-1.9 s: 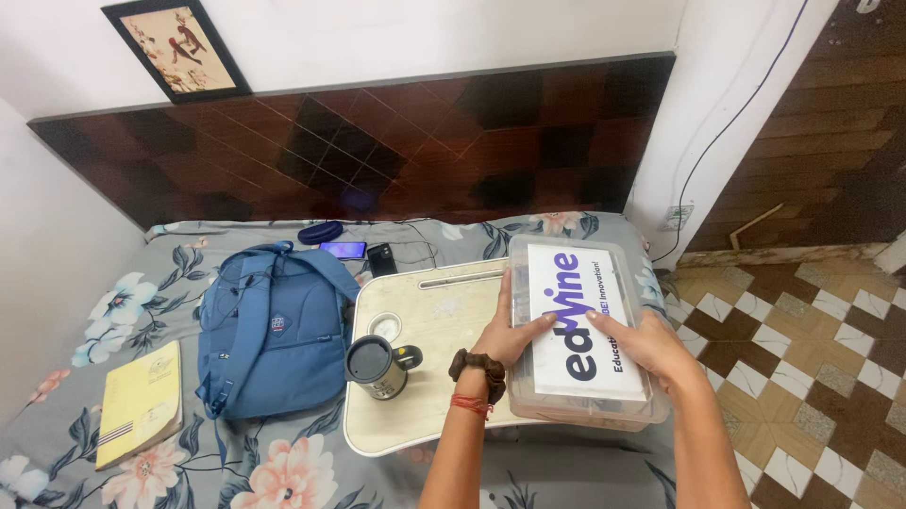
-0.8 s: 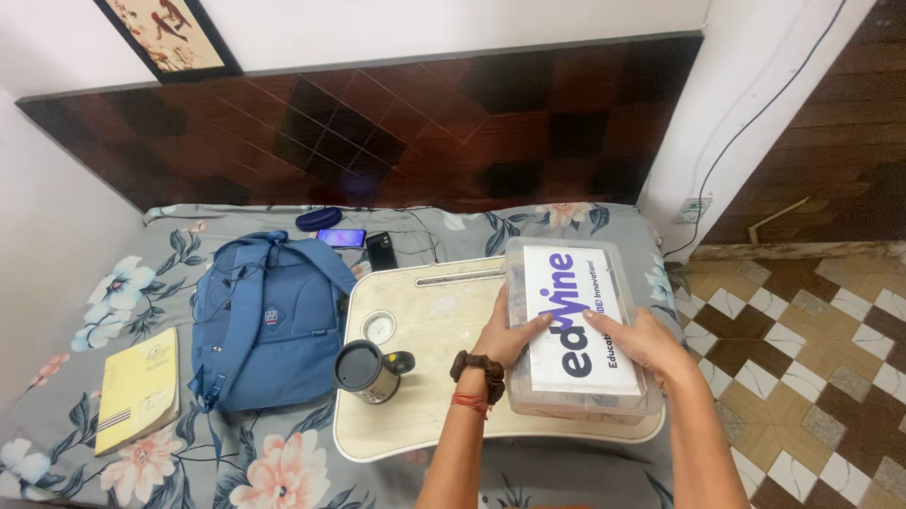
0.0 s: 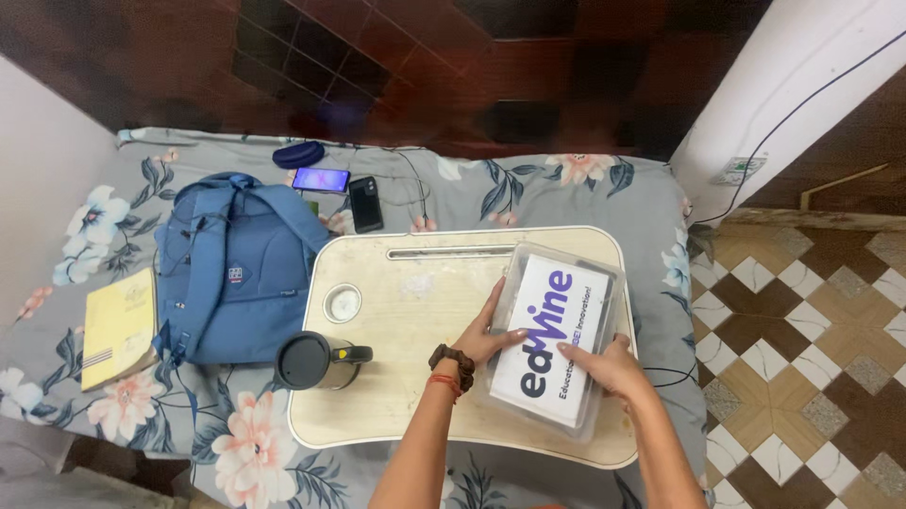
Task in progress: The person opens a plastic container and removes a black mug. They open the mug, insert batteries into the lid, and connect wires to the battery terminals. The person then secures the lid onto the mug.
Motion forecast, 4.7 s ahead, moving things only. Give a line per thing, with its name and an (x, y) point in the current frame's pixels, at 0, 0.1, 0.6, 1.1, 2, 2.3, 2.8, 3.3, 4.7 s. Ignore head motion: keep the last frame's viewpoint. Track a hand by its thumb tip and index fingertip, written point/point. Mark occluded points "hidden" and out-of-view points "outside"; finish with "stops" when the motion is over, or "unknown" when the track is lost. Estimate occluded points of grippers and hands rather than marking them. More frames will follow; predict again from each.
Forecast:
clear plastic container with hinged lid: (553, 339) (553, 342) (556, 348) (560, 356) (549, 363) (556, 359) (558, 355) (537, 364) (537, 364)
steel and black self-stirring mug: (320, 362) (320, 362) (320, 362) (320, 362) (320, 362) (320, 362) (320, 362) (320, 362) (322, 393)
black mug lid: (303, 361) (303, 361) (303, 361) (303, 361) (303, 361) (303, 361) (303, 361) (303, 361) (328, 361)
left hand: (526, 335)/(502, 277) (526, 339)/(505, 279) (529, 343)/(501, 300) (502, 370)/(490, 357) (634, 428)/(618, 387) (601, 453)/(600, 426) (540, 475)/(550, 433) (341, 452)/(344, 416) (312, 443)/(324, 347)
right hand: (561, 346)/(612, 341) (559, 353)/(604, 349) (504, 297)/(506, 282) (515, 285)/(507, 279) (585, 311)/(596, 235) (698, 354)/(732, 285) (643, 364)/(656, 363) (456, 419)/(465, 395) (292, 399)/(324, 330)

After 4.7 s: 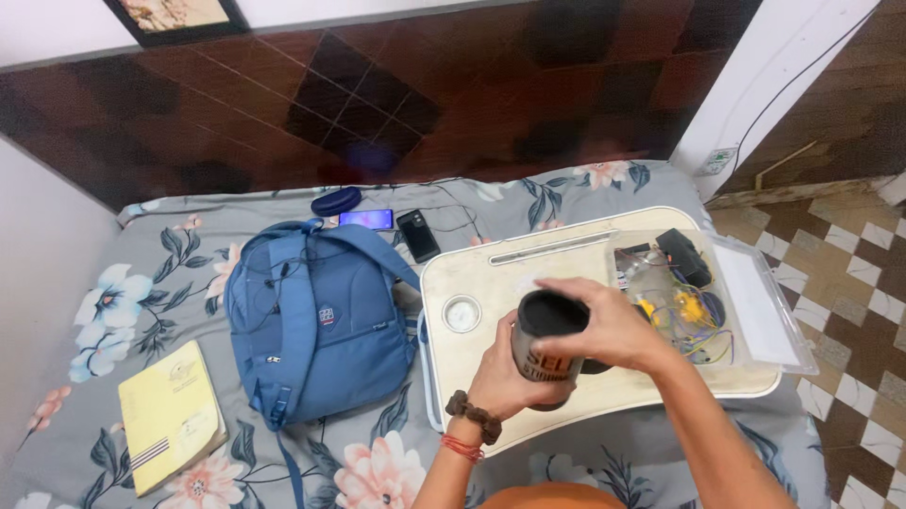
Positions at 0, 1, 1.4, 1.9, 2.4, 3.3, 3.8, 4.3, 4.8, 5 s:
steel and black self-stirring mug: (548, 346) (601, 305) (580, 283) (621, 276) (594, 302) (557, 311) (578, 314) stops
black mug lid: (552, 312) (602, 252) hidden hidden hidden (622, 355) stops
round black mug base cover: hidden hidden (595, 297) (634, 265) (610, 292) hidden hidden hidden hidden hidden
left hand: (567, 387)/(523, 311) (618, 295)/(566, 257) (556, 253)/(591, 254) (641, 312)/(597, 236) (597, 340)/(583, 266) (582, 346)/(526, 272) (602, 357)/(556, 274) (596, 363)/(558, 279) (594, 362)/(564, 277) (596, 363)/(566, 274)
right hand: (544, 347)/(540, 286) (654, 258)/(637, 253) (626, 295)/(613, 268) (636, 299)/(658, 242) (607, 331)/(592, 252) (573, 322)/(586, 320) (640, 310)/(618, 316) (637, 319)/(616, 316) (639, 321)/(618, 321) (648, 320)/(624, 323)

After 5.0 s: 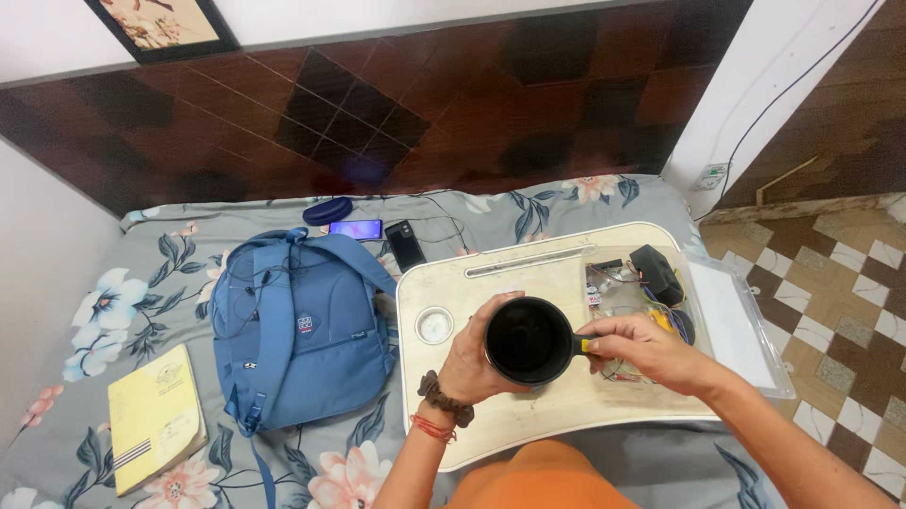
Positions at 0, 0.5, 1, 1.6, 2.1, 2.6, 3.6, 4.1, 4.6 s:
steel and black self-stirring mug: (529, 341) (531, 337) (532, 335) (530, 303) (536, 300) (545, 296) (531, 304) (535, 308) (546, 296)
left hand: (538, 384)/(510, 294) (538, 383)/(513, 290) (537, 383)/(512, 289) (523, 325)/(494, 269) (457, 291)/(476, 268) (532, 315)/(536, 301) (457, 286)/(454, 263) (523, 324)/(529, 311) (525, 318)/(525, 318)
right hand: (595, 344)/(575, 346) (591, 343)/(573, 351) (593, 343)/(577, 352) (583, 314)/(580, 334) (582, 337)/(580, 360) (574, 343)/(572, 340) (570, 342)/(568, 346) stops

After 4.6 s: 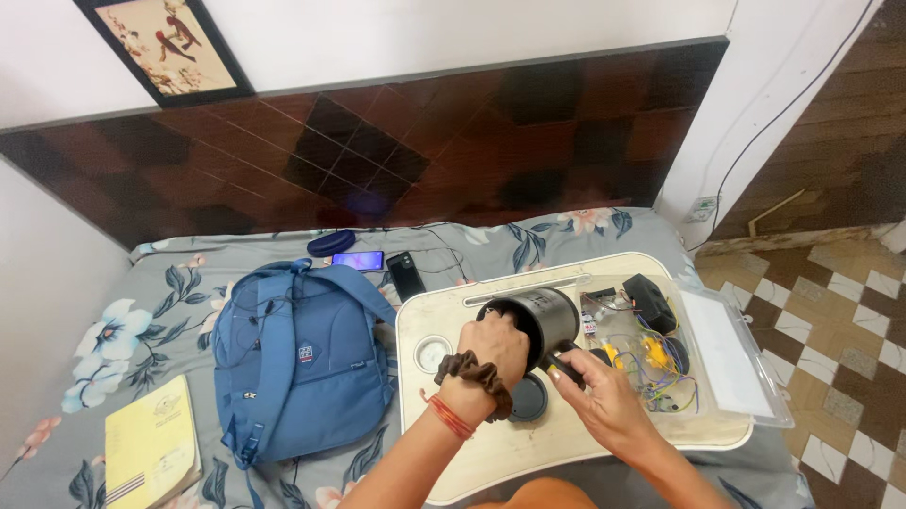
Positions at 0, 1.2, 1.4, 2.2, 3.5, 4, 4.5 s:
steel and black self-stirring mug: (537, 322) (518, 329) (517, 336) (501, 389) (469, 391) (507, 380) (512, 356)
black mug lid: (525, 399) (525, 399) (525, 399) hidden (529, 368) (537, 349) hidden
round black mug base cover: hidden hidden hidden hidden (476, 397) (520, 380) (523, 350)
left hand: (516, 344)/(517, 344) (468, 315)/(470, 282) (443, 315)/(444, 285) (507, 403)/(463, 320) (430, 372)/(474, 371) (474, 368)/(520, 373) (534, 384)/(487, 327)
right hand: (557, 373)/(559, 365) (560, 369)/(554, 380) (562, 370)/(555, 384) (549, 384)/(562, 397) (517, 375)/(525, 350) (500, 405)/(534, 341) (500, 373)/(539, 315)

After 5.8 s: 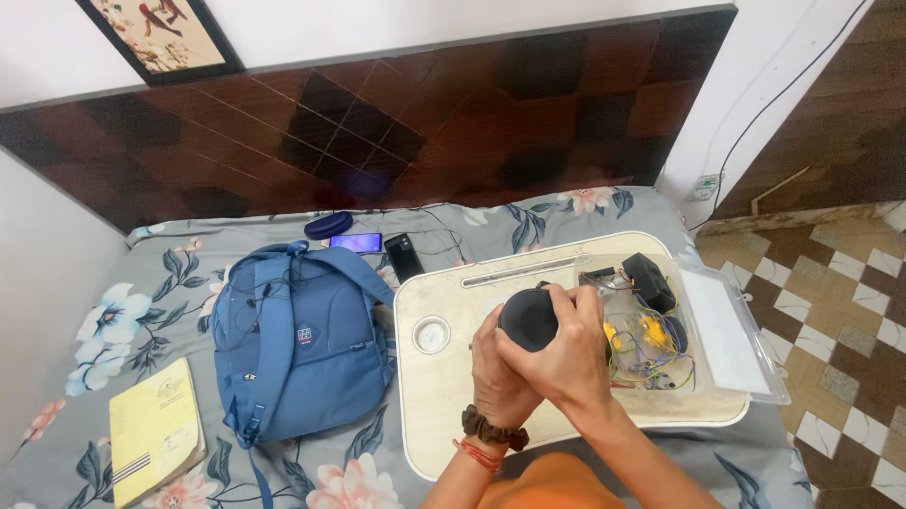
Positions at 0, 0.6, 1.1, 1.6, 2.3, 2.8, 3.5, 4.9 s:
steel and black self-stirring mug: (527, 325) (521, 322) (523, 323) (512, 331) (500, 342) (492, 340) (467, 330) (465, 315)
round black mug base cover: (529, 320) (524, 318) (534, 317) (523, 325) (512, 330) (537, 316) (557, 307) (522, 298)
left hand: (556, 354)/(510, 310) (546, 352)/(500, 302) (547, 360)/(503, 301) (524, 369)/(495, 308) (511, 375)/(484, 316) (504, 371)/(467, 310) (491, 356)/(438, 306) (492, 341)/(439, 299)
right hand: (500, 333)/(542, 290) (498, 332)/(538, 286) (506, 339)/(543, 287) (503, 353)/(532, 309) (490, 357)/(522, 302) (533, 315)/(523, 299) (556, 307)/(554, 289) (511, 330)/(510, 320)

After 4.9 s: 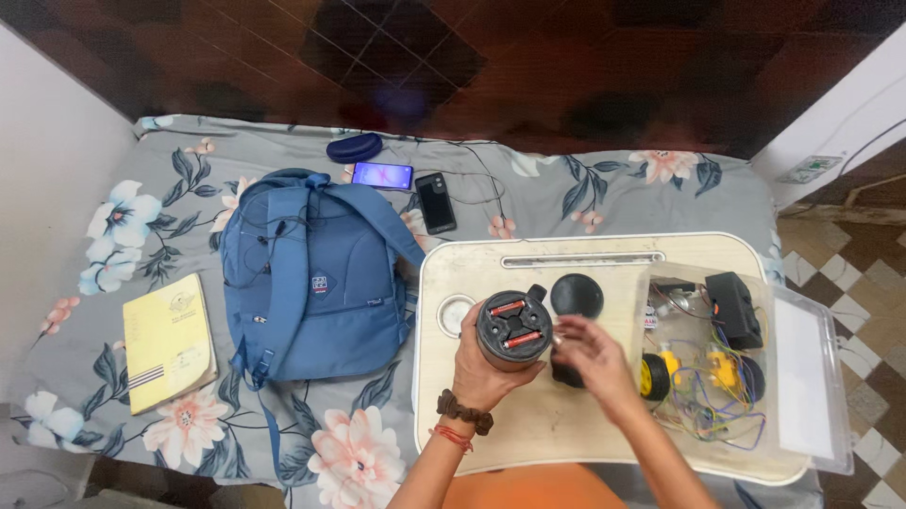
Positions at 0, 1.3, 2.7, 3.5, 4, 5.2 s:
steel and black self-stirring mug: (512, 328) (540, 385) (528, 384) (527, 384) (530, 383) (533, 388)
left hand: (541, 367)/(484, 302) (559, 432)/(531, 344) (551, 422)/(527, 350) (552, 421)/(528, 347) (550, 425)/(525, 345) (554, 428)/(524, 344)
right hand: (561, 342)/(559, 325) (587, 414)/(590, 397) (524, 391)/(524, 371) (527, 361)/(528, 358) (522, 362)/(525, 359) (518, 367)/(523, 356)

